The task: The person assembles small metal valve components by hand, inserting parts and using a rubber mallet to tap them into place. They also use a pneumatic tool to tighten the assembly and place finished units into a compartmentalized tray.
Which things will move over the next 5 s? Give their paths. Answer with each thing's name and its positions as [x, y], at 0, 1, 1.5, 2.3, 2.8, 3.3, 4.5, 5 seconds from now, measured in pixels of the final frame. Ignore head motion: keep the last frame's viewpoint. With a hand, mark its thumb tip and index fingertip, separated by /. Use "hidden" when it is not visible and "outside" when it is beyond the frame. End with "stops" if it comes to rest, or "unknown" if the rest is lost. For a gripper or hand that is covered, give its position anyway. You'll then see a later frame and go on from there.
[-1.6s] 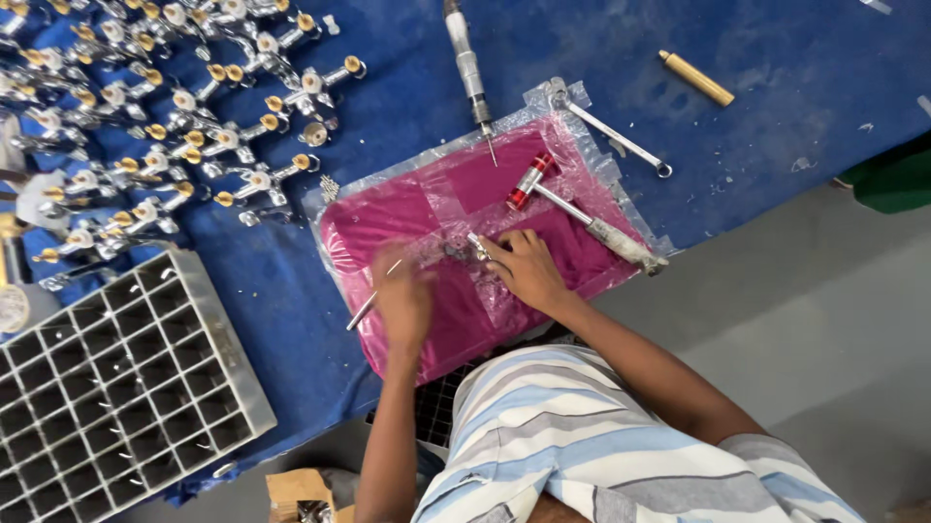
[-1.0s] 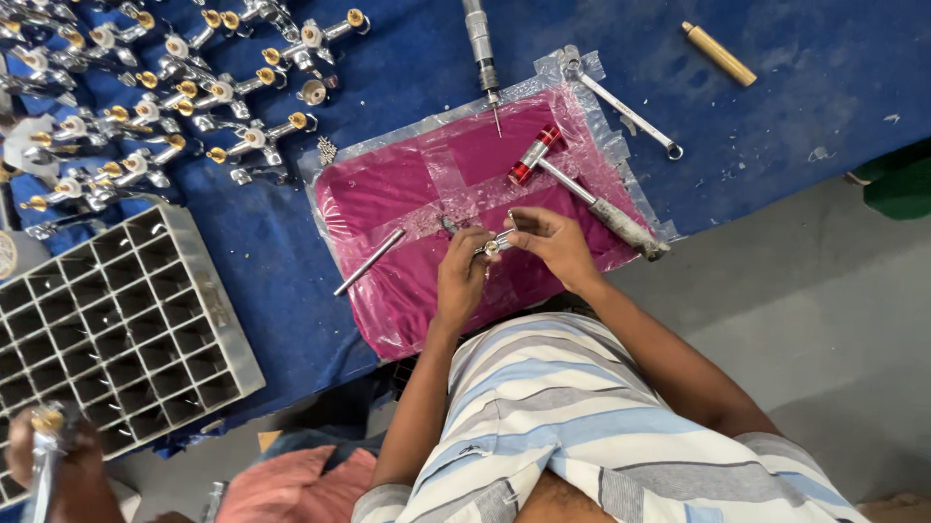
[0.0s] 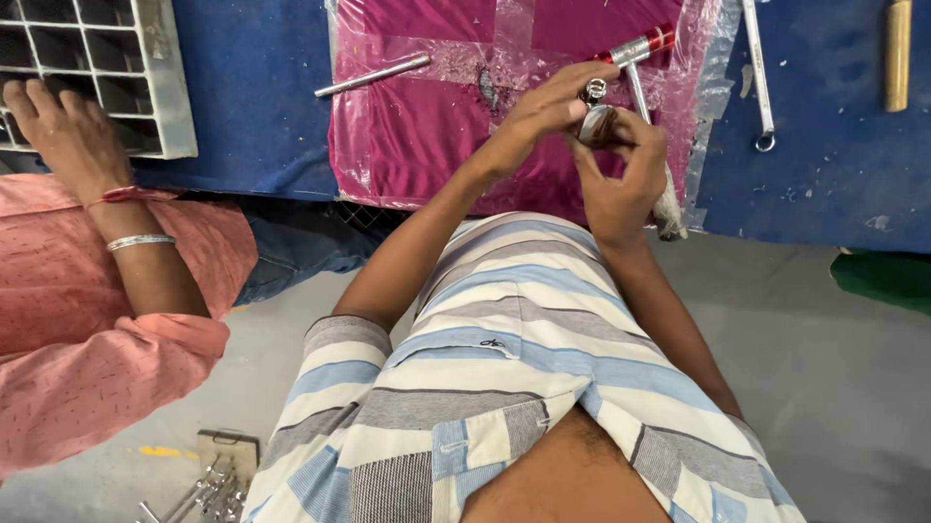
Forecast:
chrome valve with handle: [595, 113] [552, 147] [606, 167] [610, 181] [625, 194] [630, 191] [631, 102] hidden
pneumatic screwdriver: outside [651, 45] [628, 175] [603, 173] [617, 171] [630, 186] outside outside
left hand: [582, 112]/[614, 73] [528, 112]/[573, 117] [598, 127]/[620, 148] [605, 141]/[625, 169] [618, 154]/[638, 182] [621, 152]/[641, 176] [621, 112]/[621, 90] [567, 124]/[569, 107]
right hand: [568, 136]/[619, 105] outside [781, 165]/[768, 151] [716, 151]/[704, 165] [697, 144]/[701, 165] [685, 161]/[681, 188] [640, 119]/[651, 97] unknown

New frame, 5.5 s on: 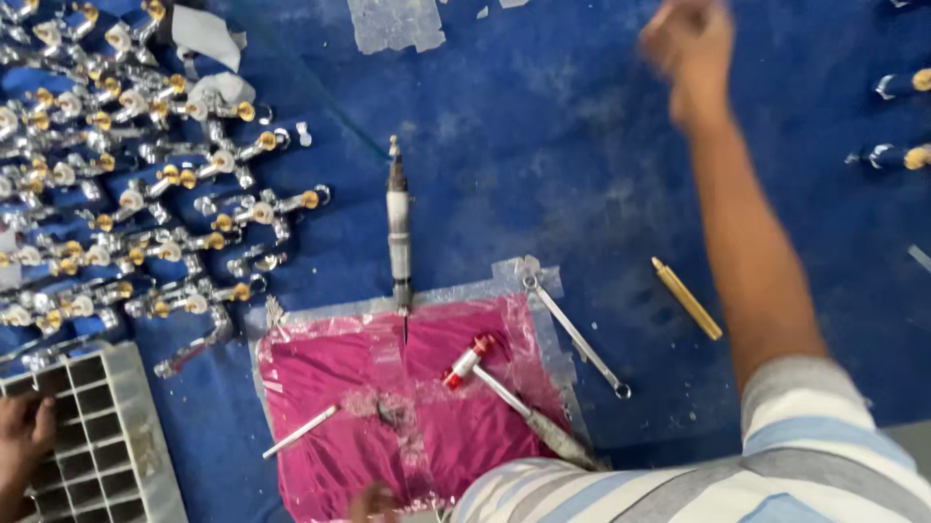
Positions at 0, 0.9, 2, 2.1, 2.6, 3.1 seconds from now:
left hand: [383, 463]/[379, 459] [401, 464]/[393, 454] outside outside outside outside
right hand: [656, 4]/outside [250, 451]/[238, 443] [560, 491]/[559, 471] [534, 505]/[531, 487] outside outside

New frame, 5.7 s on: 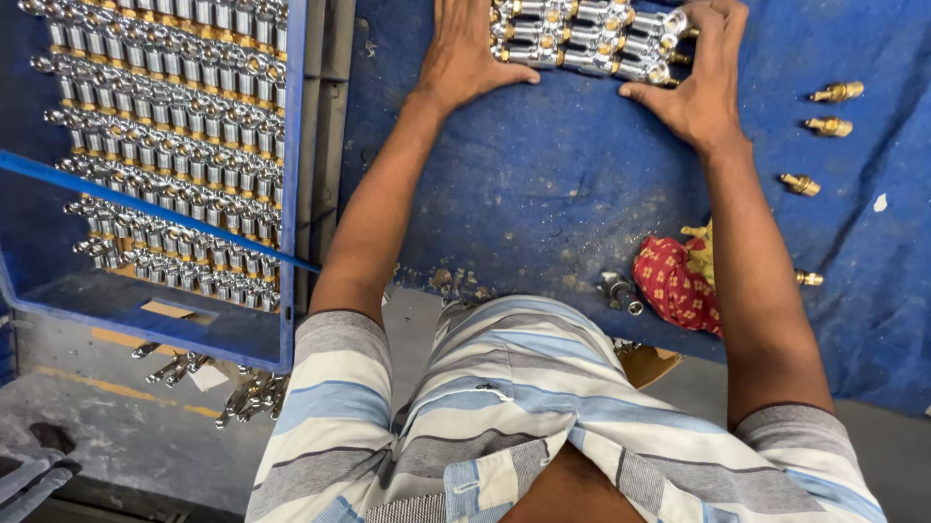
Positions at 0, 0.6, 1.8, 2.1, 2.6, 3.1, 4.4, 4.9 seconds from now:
bunch of chrome valve bodies: [585, 36] [576, 61] [572, 67] [572, 162] [517, 361] [477, 441] outside outside
left hand: [534, 81]/outside [534, 107]/[546, 7] [530, 109]/[555, 19] [537, 185]/[538, 138] [492, 366]/[502, 333] [476, 449]/[466, 408] outside outside
right hand: [624, 95]/[688, 17] [601, 116]/[631, 30] [602, 112]/[613, 35] [612, 179]/[597, 152] [552, 386]/[540, 365] [490, 476]/[479, 448] outside outside

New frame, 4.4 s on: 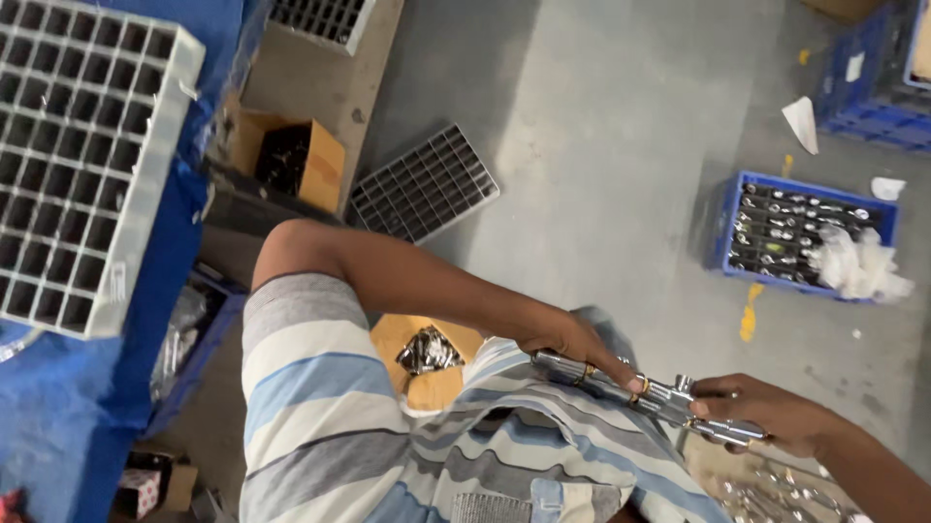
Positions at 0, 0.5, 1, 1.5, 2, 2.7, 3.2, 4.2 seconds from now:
bunch of chrome valve bodies: [647, 394] [694, 149] outside outside outside [229, 5] outside hidden
left hand: [631, 388]/[603, 380] [685, 116]/[648, 165] outside outside outside [246, 9]/[190, 4] [228, 7]/outside unknown
right hand: [688, 399]/[682, 400] [726, 124]/[718, 147] outside outside outside outside outside outside

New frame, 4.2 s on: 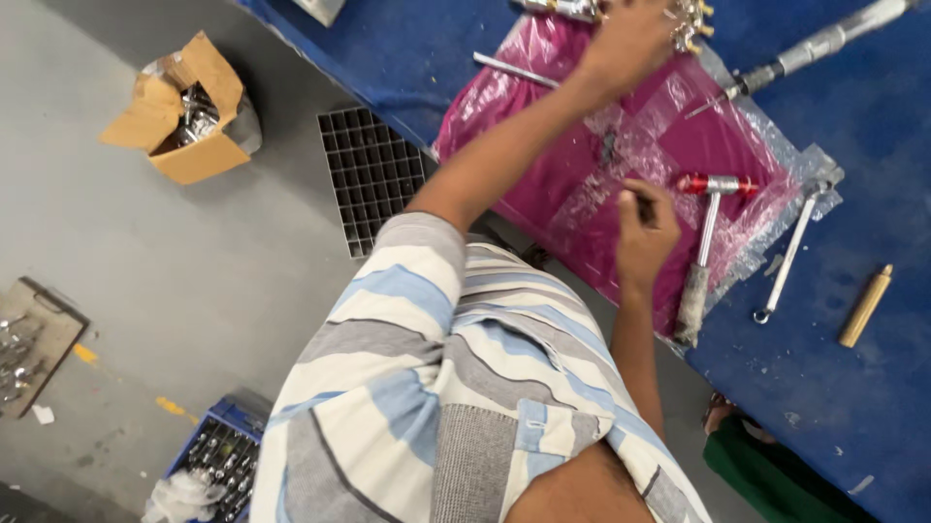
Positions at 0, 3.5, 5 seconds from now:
chrome lever handle: [644, 208] [667, 335] [622, 291]
single chrome valve body: hidden [657, 71] [591, 272]
right hand: [625, 195]/[629, 186] [660, 344]/[675, 335] [621, 297]/[620, 283]

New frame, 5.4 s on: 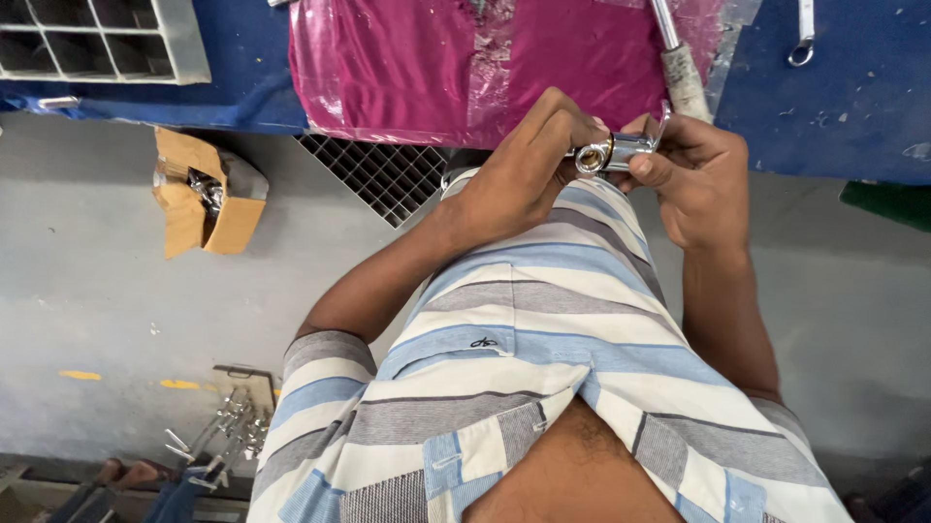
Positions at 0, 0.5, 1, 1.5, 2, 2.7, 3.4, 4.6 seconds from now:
chrome lever handle: [637, 145] [675, 136] [631, 83] [559, 71] [555, 67] [565, 52] [551, 27] [575, 29]
single chrome valve body: [591, 157] [636, 151] [596, 95] [550, 34] [535, 38] [546, 45] [550, 8] [563, 23]
left hand: [580, 165]/[594, 142] [631, 162]/[636, 131] [602, 122]/[597, 83] [528, 27]/[573, 32] [529, 50]/[561, 26] [544, 56]/[566, 31] outside outside
right hand: [635, 156]/[628, 133] [677, 147]/[658, 127] [632, 88]/[617, 69] [531, 96]/[560, 46] [534, 95]/[564, 33] [539, 79]/[573, 33] [531, 67]/[555, 2] [558, 58]/outside

